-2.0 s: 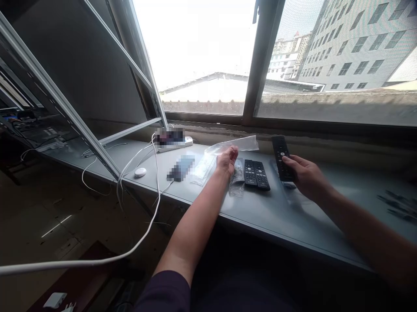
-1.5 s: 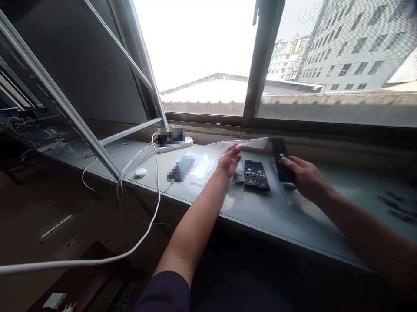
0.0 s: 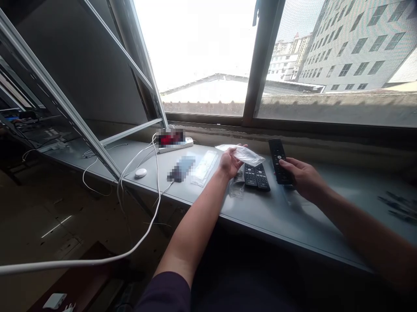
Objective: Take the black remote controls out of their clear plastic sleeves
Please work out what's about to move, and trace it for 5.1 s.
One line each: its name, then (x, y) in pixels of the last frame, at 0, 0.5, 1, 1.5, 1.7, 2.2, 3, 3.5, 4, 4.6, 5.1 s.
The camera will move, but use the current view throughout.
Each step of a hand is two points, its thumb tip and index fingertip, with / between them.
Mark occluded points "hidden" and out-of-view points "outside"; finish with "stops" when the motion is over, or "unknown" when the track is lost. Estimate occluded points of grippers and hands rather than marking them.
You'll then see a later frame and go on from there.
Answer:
black remote control: (280, 161) (285, 160) (286, 161) (289, 160) (287, 164) (286, 169) (270, 164) (275, 162) (265, 164) (262, 160) (259, 155)
clear plastic sleeve: (242, 154) (237, 149) (238, 150) (238, 151) (237, 151) (232, 148) (229, 148) (232, 148) (244, 150) (235, 145) (241, 144)
left hand: (237, 147)/(240, 142) (237, 146)/(240, 143) (234, 147)/(238, 145) (233, 147)/(234, 149) (233, 148)/(235, 148) (230, 146)/(230, 146) (228, 145)/(229, 142) (231, 144)/(234, 141) (256, 150)/(253, 152) (249, 146)/(243, 143) (255, 149)/(252, 151)
right hand: (276, 162)/(278, 161) (289, 154)/(279, 158) (285, 159)/(280, 158) (290, 155)/(279, 155) (286, 159)/(279, 156) (271, 173)/(268, 168) (271, 168)/(268, 154) (274, 163)/(272, 157) (269, 169)/(267, 169) (270, 167)/(269, 166) (269, 168)/(269, 164)

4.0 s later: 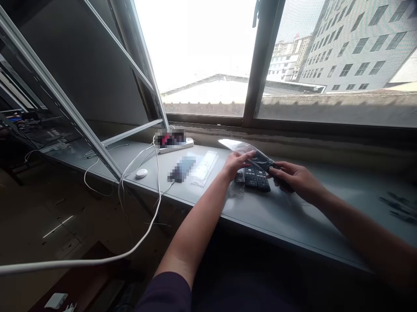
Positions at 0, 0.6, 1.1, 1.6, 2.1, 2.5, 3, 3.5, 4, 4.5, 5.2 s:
black remote control: (266, 165) (263, 160) (259, 156) (258, 155) (252, 153) (246, 150) (242, 148) (236, 145) (239, 147) (242, 151) (265, 168)
clear plastic sleeve: (244, 151) (235, 145) (242, 144) (244, 147) (246, 149) (240, 146) (244, 149) (244, 149) (247, 151) (246, 153) (266, 169)
left hand: (256, 150)/(254, 152) (249, 147)/(244, 144) (256, 149)/(252, 151) (254, 149)/(251, 149) (255, 149)/(251, 150) (250, 147)/(246, 148) (259, 152)/(255, 153) (258, 151)/(253, 151) (260, 151)/(256, 152) (245, 145)/(241, 148) (271, 164)/(267, 160)
right hand: (269, 169)/(267, 170) (270, 167)/(269, 166) (270, 168)/(269, 164) (270, 167)/(270, 164) (271, 166)/(272, 164) (275, 163)/(272, 160) (274, 167)/(267, 156) (275, 166)/(269, 152) (275, 164)/(269, 158) (278, 161)/(273, 159) (268, 173)/(266, 157)

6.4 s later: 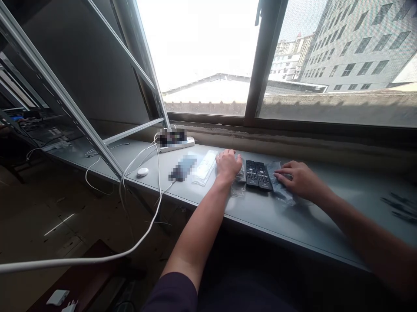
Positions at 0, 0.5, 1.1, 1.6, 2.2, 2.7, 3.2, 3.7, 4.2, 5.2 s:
clear plastic sleeve: (205, 167) (205, 167) (205, 167) (204, 168) (214, 158) (278, 158) (261, 149) (256, 157) (254, 153) (255, 159)
left hand: (239, 155)/(236, 153) (235, 156)/(231, 158) (232, 156)/(219, 156) (230, 158)/(220, 160) (223, 153)/(225, 144) (268, 161)/(269, 154) (256, 152)/(254, 144) (246, 150)/(244, 139) (239, 149)/(236, 140) (253, 160)/(260, 154)
right hand: (275, 174)/(273, 174) (273, 175)/(272, 176) (273, 175)/(271, 174) (273, 175)/(271, 174) (275, 172)/(272, 173) (268, 179)/(261, 177) (272, 174)/(268, 171) (273, 170)/(273, 170) (283, 164)/(280, 162) (289, 160)/(285, 154)

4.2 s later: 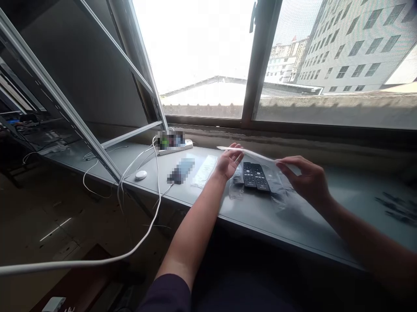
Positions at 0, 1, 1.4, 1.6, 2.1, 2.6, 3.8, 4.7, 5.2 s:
clear plastic sleeve: (251, 155) (252, 161) (256, 162) (256, 163) (244, 156) (243, 153) (249, 159) (249, 161) (252, 159)
left hand: (236, 150)/(234, 142) (250, 161)/(257, 156) (255, 153)/(263, 158) (258, 158)/(263, 160) (255, 154)/(256, 154) (252, 150)/(250, 150) (250, 150)/(257, 154) (216, 148)/(224, 144) (239, 146)/(246, 147)
right hand: (279, 165)/(277, 163) (285, 161)/(281, 155) (274, 169)/(271, 168) (272, 172)/(265, 172) (271, 172)/(264, 163) (271, 172)/(265, 164) (266, 178)/(259, 167) (269, 178)/(262, 175) (268, 176)/(263, 167)

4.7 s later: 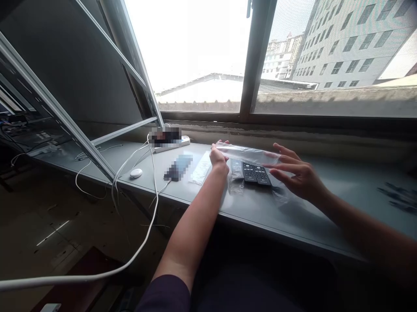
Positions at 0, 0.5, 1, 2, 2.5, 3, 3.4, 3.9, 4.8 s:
black remote control: (261, 174) (261, 174) (261, 174) (261, 174) (261, 174) (261, 170) (266, 162) (276, 150) (284, 148)
clear plastic sleeve: (248, 155) (252, 153) (252, 154) (250, 153) (240, 144) stops
left hand: (214, 144)/(221, 140) (237, 141)/(244, 142) (221, 142)/(233, 140) (234, 142)/(245, 141) (225, 144)/(228, 144) (225, 144)/(228, 141) stops
right hand: (269, 172)/(262, 169) (269, 170)/(263, 161) (267, 171)/(259, 165) (268, 172)/(261, 162) (259, 188)/(251, 170) (260, 189)/(251, 173) (270, 167)/(262, 161) (290, 147)/(293, 150) (291, 154)/(284, 149)

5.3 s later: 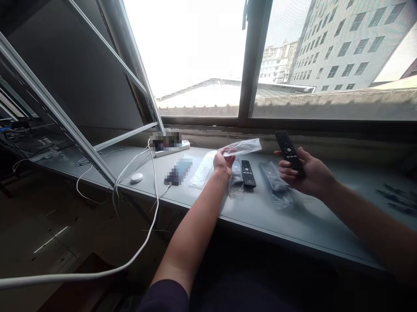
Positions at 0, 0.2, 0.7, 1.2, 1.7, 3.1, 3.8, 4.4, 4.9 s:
black remote control: (290, 154) (288, 155) (287, 161) (290, 162) (293, 159) (288, 157) (278, 167) (281, 166) (271, 160)
clear plastic sleeve: (238, 147) (239, 148) (242, 150) (241, 146) (238, 150) (239, 150) (239, 150) (240, 148) (224, 151)
left hand: (226, 148)/(229, 145) (227, 148)/(230, 146) (228, 148)/(233, 147) (232, 140)/(238, 140) (229, 143)/(235, 144) (229, 144)/(233, 146) (229, 144)/(233, 146) (229, 144)/(231, 145) (217, 142)/(221, 140)
right hand: (292, 151)/(280, 151) (288, 152)/(281, 154) (287, 157)/(280, 157) (293, 155)/(280, 152) (293, 154)/(279, 153) (289, 155)/(277, 151) (275, 166)/(270, 162) (271, 166)/(272, 159) (271, 168)/(267, 156)

